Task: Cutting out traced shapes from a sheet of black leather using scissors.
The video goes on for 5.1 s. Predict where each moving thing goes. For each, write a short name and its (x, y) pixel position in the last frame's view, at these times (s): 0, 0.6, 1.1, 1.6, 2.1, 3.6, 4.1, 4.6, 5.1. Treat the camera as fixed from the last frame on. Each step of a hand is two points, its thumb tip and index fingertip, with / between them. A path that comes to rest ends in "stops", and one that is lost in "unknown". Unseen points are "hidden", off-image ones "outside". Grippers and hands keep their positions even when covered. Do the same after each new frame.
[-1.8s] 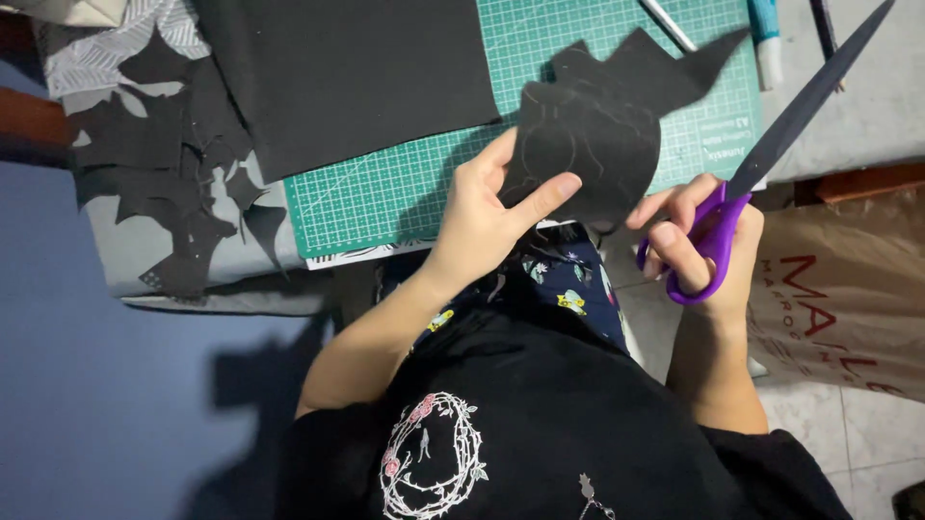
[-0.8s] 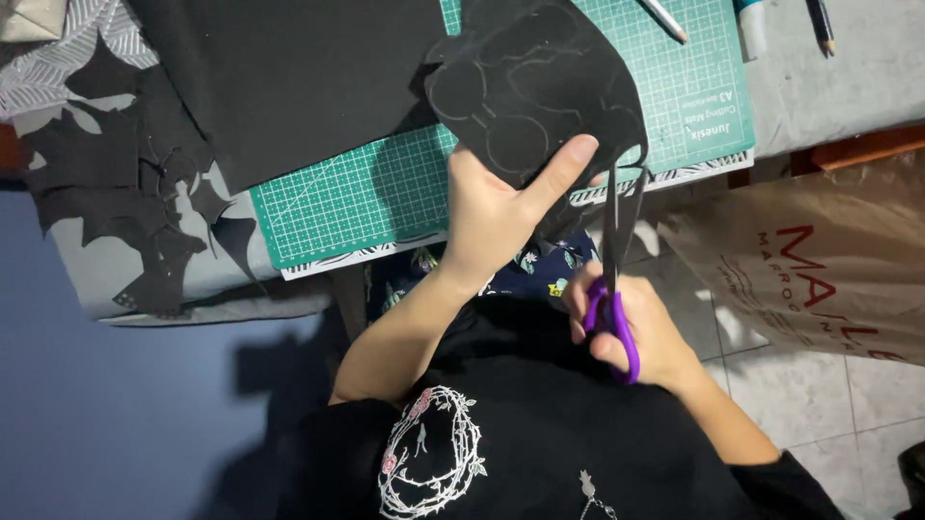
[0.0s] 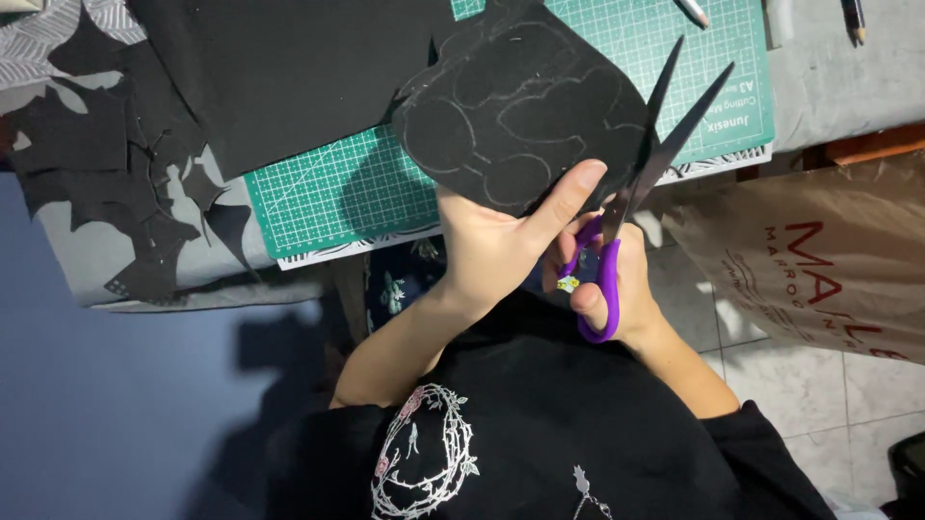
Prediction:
purple-handled scissors: (619, 214) (614, 216) (626, 210) (645, 218) (649, 215) (688, 216) (704, 218) (701, 220) (656, 218)
black leather piece with traced shapes: (526, 113) (521, 110) (521, 108) (519, 103) (540, 100) (580, 96) (588, 97) (593, 102) (582, 98)
left hand: (588, 172)/(574, 180) (589, 170)/(574, 176) (592, 177)/(571, 167) (586, 178)/(560, 153) (585, 177)/(559, 156) (578, 183)/(544, 131) (572, 191)/(555, 116) (567, 205)/(564, 112) (578, 185)/(556, 115)
right hand: (582, 306)/(568, 264) (567, 303)/(570, 274) (585, 301)/(582, 266) (607, 322)/(624, 293) (632, 324)/(630, 278) (697, 333)/(731, 273) (722, 330)/(757, 272) (721, 328)/(759, 274) (667, 323)/(658, 282)

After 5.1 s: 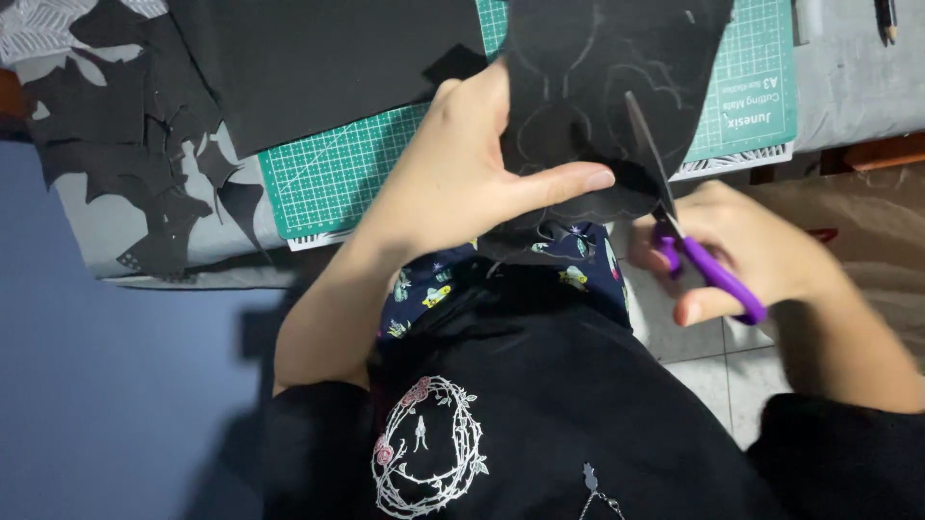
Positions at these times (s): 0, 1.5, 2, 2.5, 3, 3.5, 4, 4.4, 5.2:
purple-handled scissors: (672, 217) (623, 251) (632, 239) (685, 153) (682, 153) (681, 148) (676, 155) (680, 167) (686, 223)
black leather piece with traced shapes: (607, 90) (579, 109) (600, 90) (569, 125) (564, 137) (564, 134) (565, 129) (565, 126) (562, 112)
left hand: (599, 179)/(579, 106) (595, 200)/(554, 185) (586, 125)/(567, 88) (607, 174)/(589, 134) (609, 185)/(584, 164) (604, 178)/(577, 152) (595, 179)/(577, 153) (596, 184)/(578, 161) (585, 186)/(568, 138)
right hand: (681, 323)/(670, 281) (592, 316)/(594, 283) (598, 314)/(602, 285) (617, 295)/(587, 199) (608, 263)/(590, 186) (610, 288)/(597, 201) (612, 299)/(602, 220) (618, 301)/(607, 210) (655, 322)/(660, 295)

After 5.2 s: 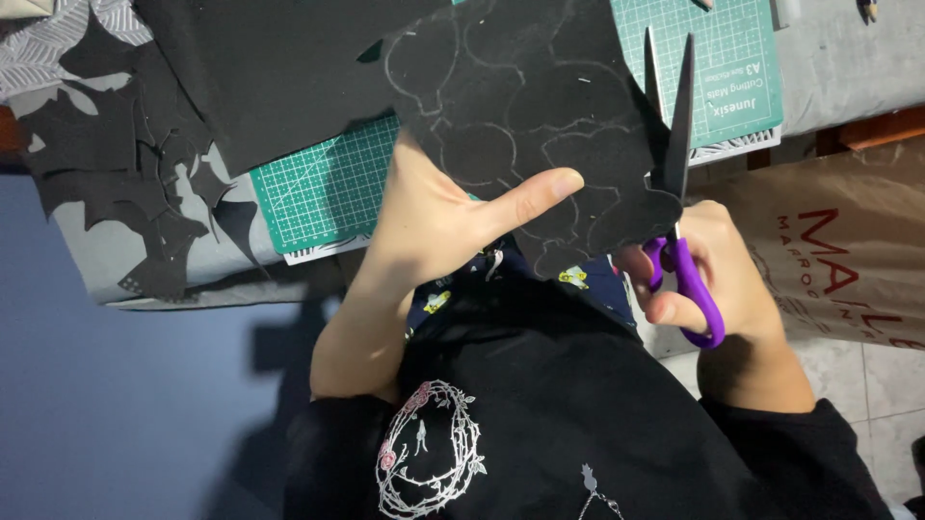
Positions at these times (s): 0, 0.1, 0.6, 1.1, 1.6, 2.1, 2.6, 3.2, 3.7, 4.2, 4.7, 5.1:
purple-handled scissors: (675, 217) (678, 219) (672, 204) (668, 186) (673, 182) (669, 199) (677, 213) (674, 210) (687, 210) (698, 210) (702, 201) (668, 200)
black leather piece with traced shapes: (538, 113) (537, 108) (568, 93) (576, 100) (582, 101) (579, 100) (589, 95) (605, 90) (604, 85) (634, 80) (628, 75) (621, 83)
left hand: (566, 186)/(544, 139) (568, 185)/(549, 137) (576, 156)/(528, 47) (589, 162)/(539, 59) (593, 165)/(538, 30) (582, 158)/(543, 34) (575, 152)/(544, 26) (563, 161)/outside (549, 153)/(536, 28) (559, 135)/(490, 66) (566, 128)/(486, 70) (576, 132)/outside
right hand: (646, 319)/(654, 290) (650, 324)/(664, 291) (635, 304)/(638, 278) (619, 298)/(610, 253) (625, 291)/(605, 258) (632, 304)/(635, 271) (638, 328)/(659, 282) (664, 341)/(649, 280) (667, 336)/(699, 273) (697, 327)/(734, 270) (705, 309)/(750, 264) (669, 317)/(667, 266)

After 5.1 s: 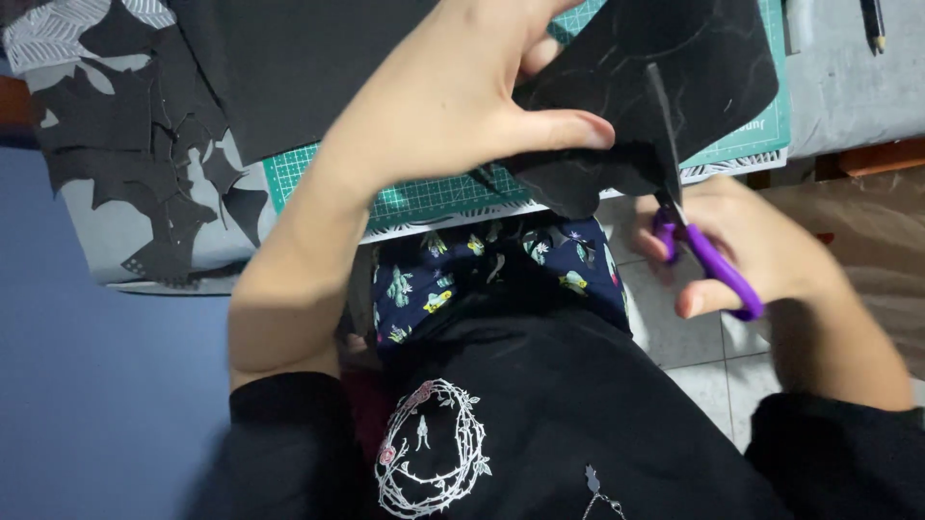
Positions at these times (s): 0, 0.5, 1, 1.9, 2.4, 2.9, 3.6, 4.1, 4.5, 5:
purple-handled scissors: (676, 207) (635, 192) (642, 200) (685, 214) (676, 215) (659, 207) (634, 224) (650, 207) (660, 211) (659, 202)
black leather piece with traced shapes: (643, 90) (628, 82) (623, 85) (646, 91) (638, 94) (632, 95) (629, 100) (629, 102) (622, 107) (621, 115)
left hand: (595, 135)/(624, 8) (583, 136)/outside (567, 141)/outside (573, 165)/outside (568, 143)/outside (563, 151)/outside (577, 156)/outside (576, 158)/outside (571, 167)/(629, 1) (570, 178)/(655, 9)
right hand: (676, 318)/(672, 271) (623, 296)/(593, 253) (616, 294)/(620, 267) (670, 323)/(716, 277) (665, 321)/(697, 279) (652, 316)/(671, 270) (640, 296)/(561, 204) (632, 302)/(628, 276) (628, 311)/(655, 283) (639, 299)/(644, 263)

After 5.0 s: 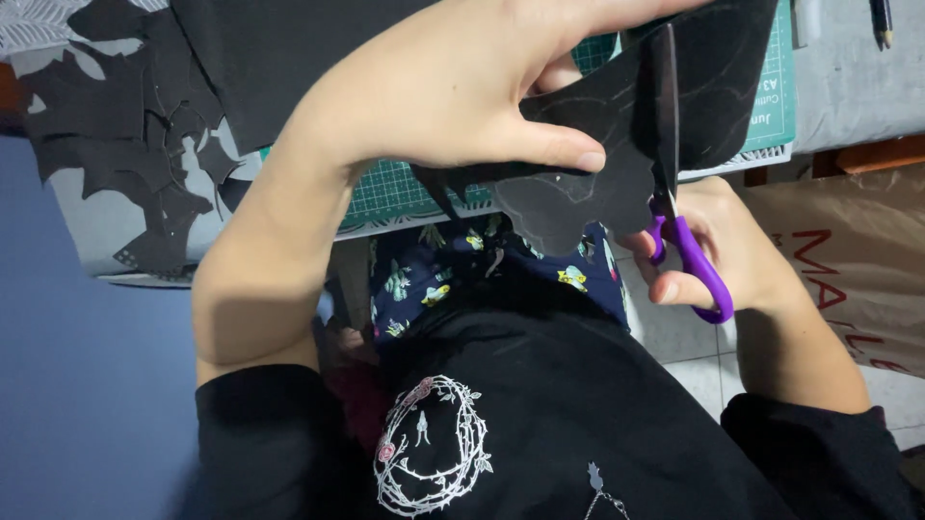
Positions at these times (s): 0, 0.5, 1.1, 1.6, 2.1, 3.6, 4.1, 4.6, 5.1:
purple-handled scissors: (668, 199) (670, 202) (660, 189) (605, 180) (618, 180) (643, 190) (653, 192) (657, 189) (670, 188)
black leather piece with traced shapes: (636, 108) (628, 115) (590, 92) (605, 69) (617, 67) (647, 79) (650, 82) (663, 81) (670, 85)
left hand: (580, 172)/outside (570, 157)/outside outside (590, 142)/(586, 120) (581, 126)/(543, 13) (587, 127)/outside (585, 133)/outside (583, 148)/outside (598, 139)/outside
right hand: (646, 298)/(651, 261) (639, 312)/(675, 273) (641, 266)/(620, 253) (558, 255)/(563, 245) (611, 279)/(577, 250) (630, 291)/(628, 260) (630, 299)/(655, 265) (635, 296)/(656, 259) (648, 298)/(680, 262)

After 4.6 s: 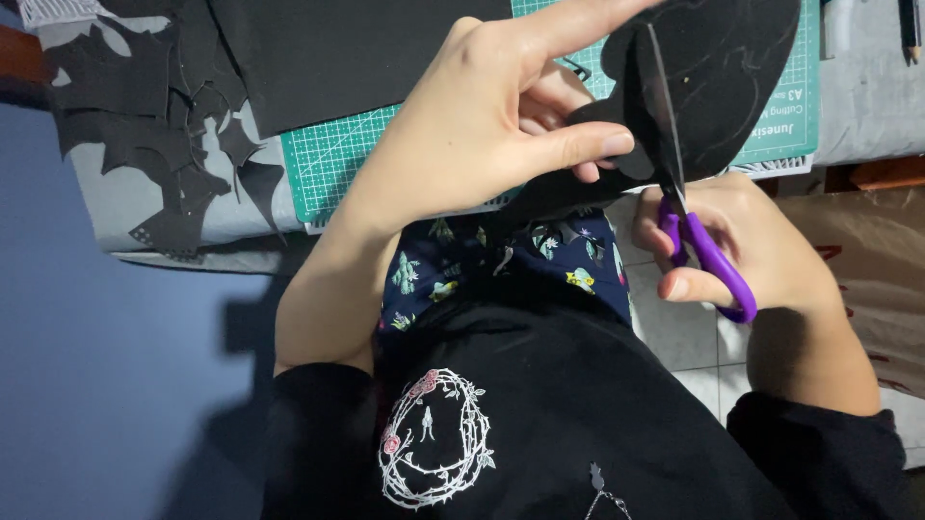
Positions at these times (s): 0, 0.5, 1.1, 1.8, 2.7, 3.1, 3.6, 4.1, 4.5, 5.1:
purple-handled scissors: (676, 195) (689, 195) (689, 190) (696, 191) (640, 206) (614, 217) (613, 220) (609, 222) (628, 204) (616, 134)
black leather piece with traced shapes: (694, 87) (700, 90) (709, 104) (708, 108) (643, 112) (634, 121) (630, 125) (633, 127) (670, 87) (658, 47)
left hand: (606, 151)/(655, 1) (622, 142)/outside (619, 155)/(700, 5) (610, 173)/(710, 24) (604, 165)/(604, 152) (592, 184)/(598, 168) (590, 188)/(596, 172) (588, 191)/(592, 182) (612, 100)/(584, 126) (597, 2)/outside
right hand: (649, 302)/(672, 266) (662, 305)/(695, 270) (668, 298)/(706, 259) (681, 302)/(727, 264) (632, 300)/(633, 271) (598, 314)/(591, 275) (583, 312)/(595, 280) (581, 308)/(595, 285) (602, 300)/(601, 269) (583, 251)/(571, 201)

